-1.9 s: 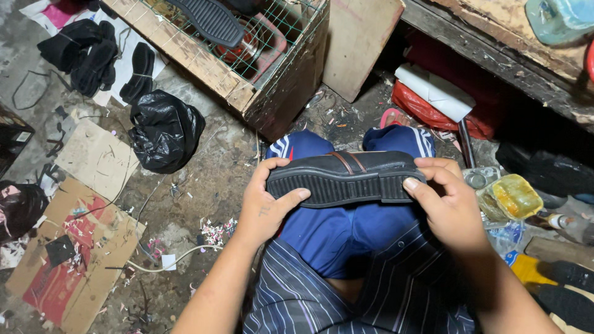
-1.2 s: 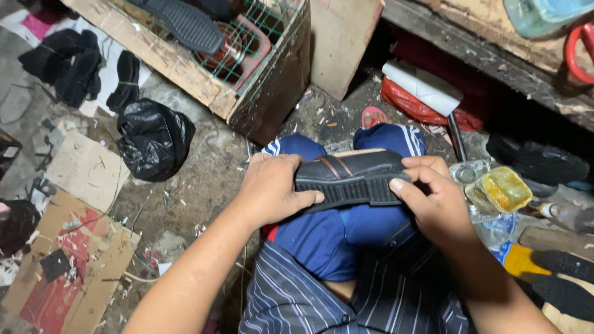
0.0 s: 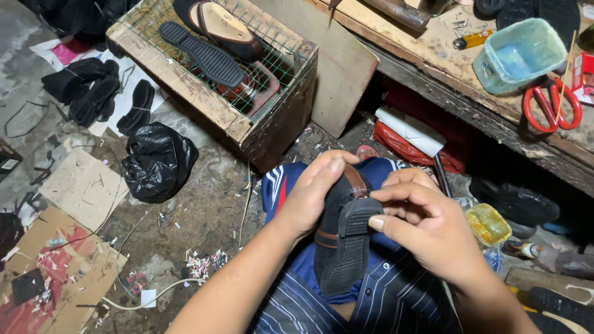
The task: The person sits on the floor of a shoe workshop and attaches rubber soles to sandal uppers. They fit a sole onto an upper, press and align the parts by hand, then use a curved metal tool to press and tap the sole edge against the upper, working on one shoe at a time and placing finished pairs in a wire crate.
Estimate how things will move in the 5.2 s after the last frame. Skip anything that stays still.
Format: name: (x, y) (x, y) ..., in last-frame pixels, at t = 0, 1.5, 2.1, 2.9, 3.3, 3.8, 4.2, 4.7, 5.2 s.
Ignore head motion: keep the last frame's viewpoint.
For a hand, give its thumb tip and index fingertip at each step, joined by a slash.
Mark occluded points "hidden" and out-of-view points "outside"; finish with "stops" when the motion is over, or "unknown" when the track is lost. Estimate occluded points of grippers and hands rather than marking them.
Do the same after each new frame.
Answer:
black shoe with brown strap and ribbed rubber sole: (342, 232) (344, 231) (346, 207) (331, 218) (340, 222) (344, 220) stops
left hand: (339, 163)/(357, 167) (361, 233)/(351, 183) (351, 229)/(339, 184) (316, 230)/(312, 197) (294, 242)/(291, 213) (299, 236)/(296, 211) (296, 235)/(292, 215) (294, 228)/(287, 210) (292, 226)/(287, 209)
right hand: (380, 228)/(376, 200) (368, 236)/(369, 209) (361, 225)/(363, 200) (332, 234)/(336, 198) (308, 241)/(312, 220) (309, 236)/(312, 218) (305, 235)/(311, 217) (340, 233)/(346, 202) (346, 220)/(355, 213)

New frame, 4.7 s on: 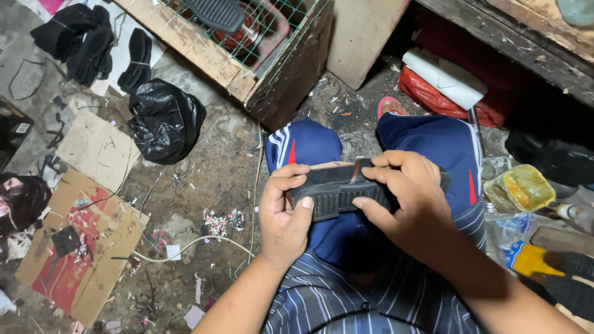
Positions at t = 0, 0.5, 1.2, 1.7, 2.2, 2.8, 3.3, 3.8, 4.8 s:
black shoe with brown strap and ribbed rubber sole: (364, 188) (364, 186) (360, 187) (367, 187) (367, 188) (370, 177) (367, 178) (372, 177) (384, 183)
left hand: (309, 199)/(301, 181) (307, 197)/(301, 179) (304, 202)/(298, 182) (316, 203)/(314, 174) (325, 204)/(315, 179) (330, 188)/(337, 159) (362, 188)/(353, 161) (361, 186)/(352, 161) (389, 191)/(382, 163)
right hand: (360, 205)/(368, 172) (367, 192)/(378, 184) (363, 190)/(376, 178) (347, 198)/(351, 183) (346, 194)/(352, 175) (390, 185)/(395, 160) (383, 184)/(393, 172) (395, 182)/(405, 167) (405, 192)/(419, 179)

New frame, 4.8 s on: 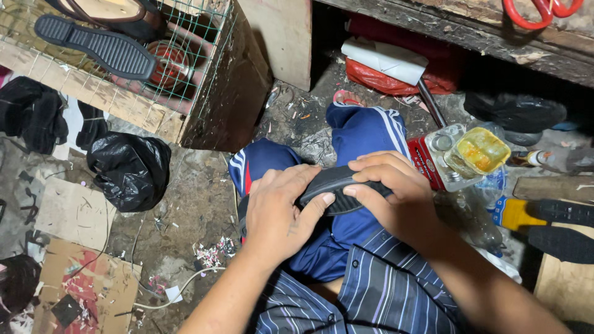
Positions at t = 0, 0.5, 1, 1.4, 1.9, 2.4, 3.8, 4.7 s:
black shoe with brown strap and ribbed rubber sole: (327, 190) (329, 191) (327, 192) (264, 154) (306, 196) (306, 192) (300, 198) (298, 202)
left hand: (330, 198)/(320, 171) (328, 200)/(318, 173) (328, 201)/(316, 174) (245, 181)/(249, 160) (282, 227)/(261, 199) (309, 207)/(301, 199) (327, 207)/(314, 177) (325, 209)/(312, 177)
right hand: (351, 193)/(360, 177) (364, 193)/(370, 176) (359, 190)/(378, 162) (327, 239)/(342, 161) (342, 215)/(334, 177) (326, 201)/(332, 193) (341, 210)/(348, 192) (349, 207)/(357, 187)

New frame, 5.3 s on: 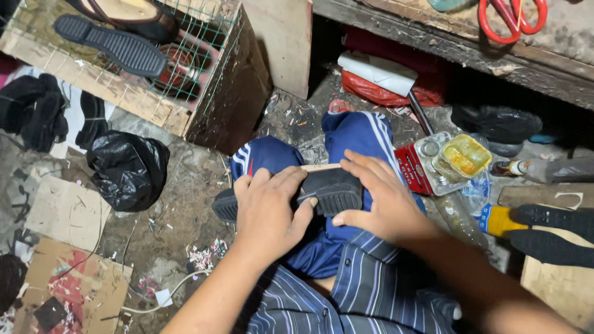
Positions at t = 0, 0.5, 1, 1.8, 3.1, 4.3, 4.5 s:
black shoe with brown strap and ribbed rubber sole: (297, 193) (298, 193) (310, 192) (292, 199) (294, 203) (358, 133) (359, 138)
left hand: (314, 205)/(304, 173) (296, 214)/(279, 173) (281, 212)/(267, 180) (282, 204)/(265, 197) (259, 220)/(242, 188) (370, 141)/(349, 103) (368, 145)/(353, 110)
right hand: (337, 219)/(341, 162) (341, 209)/(339, 173) (342, 207)/(340, 176) (304, 204)/(313, 189) (293, 201)/(287, 174) (386, 124)/(392, 98) (386, 132)/(391, 105)

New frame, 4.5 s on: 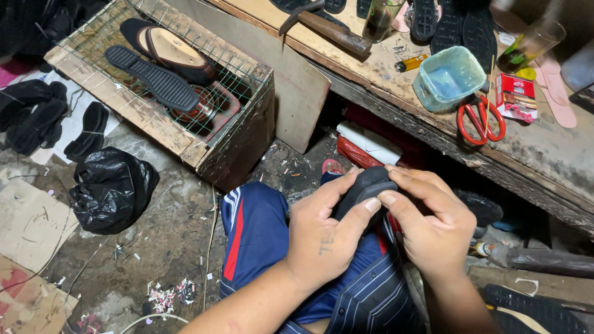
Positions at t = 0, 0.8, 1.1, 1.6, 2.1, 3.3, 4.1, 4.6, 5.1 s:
black shoe with brown strap and ribbed rubber sole: (365, 197) (313, 240) (310, 244) (284, 248) (295, 247) (299, 249) (317, 245) (361, 221) (340, 226)
left hand: (374, 204)/(364, 173) (315, 253)/(311, 209) (312, 256)/(307, 213) (264, 253)/(265, 223) (251, 259)/(251, 238) (257, 255)/(255, 239) (311, 276)/(287, 224) (337, 282)/(294, 202) (304, 274)/(283, 217)
right hand: (386, 196)/(392, 174) (326, 239)/(330, 223) (321, 246)/(326, 229) (289, 256)/(288, 229) (267, 255)/(273, 245) (277, 261)/(283, 231) (331, 262)/(322, 216) (412, 207)/(390, 185) (425, 200)/(405, 183)

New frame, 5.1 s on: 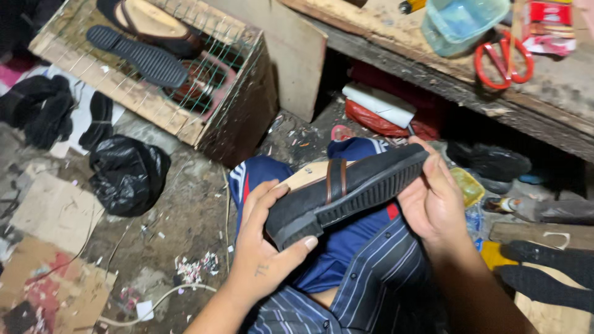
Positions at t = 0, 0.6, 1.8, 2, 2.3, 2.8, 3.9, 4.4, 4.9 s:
black shoe with brown strap and ribbed rubber sole: (345, 193) (312, 195) (315, 180) (312, 187) (309, 183) (323, 185) (321, 177) (319, 178) (314, 176)
cobbler's hammer with curved metal head: hidden hidden hidden hidden hidden outside (420, 187) (364, 192) (561, 206)
left hand: (310, 243)/(284, 188) (290, 237)/(275, 188) (269, 187)/(263, 163) (274, 181)/(273, 175) (266, 193)/(262, 175) (281, 195)/(275, 179) (278, 177)/(275, 170) (275, 174)/(273, 170) (270, 171)/(271, 167)
right hand: (437, 158)/(415, 141) (347, 227)/(353, 175) (313, 168)/(315, 158) (312, 184)/(314, 165) (410, 105)/(419, 86) (338, 21)/outside (377, 212)/(383, 210) (377, 217)/(386, 207) (438, 211)/(440, 210)

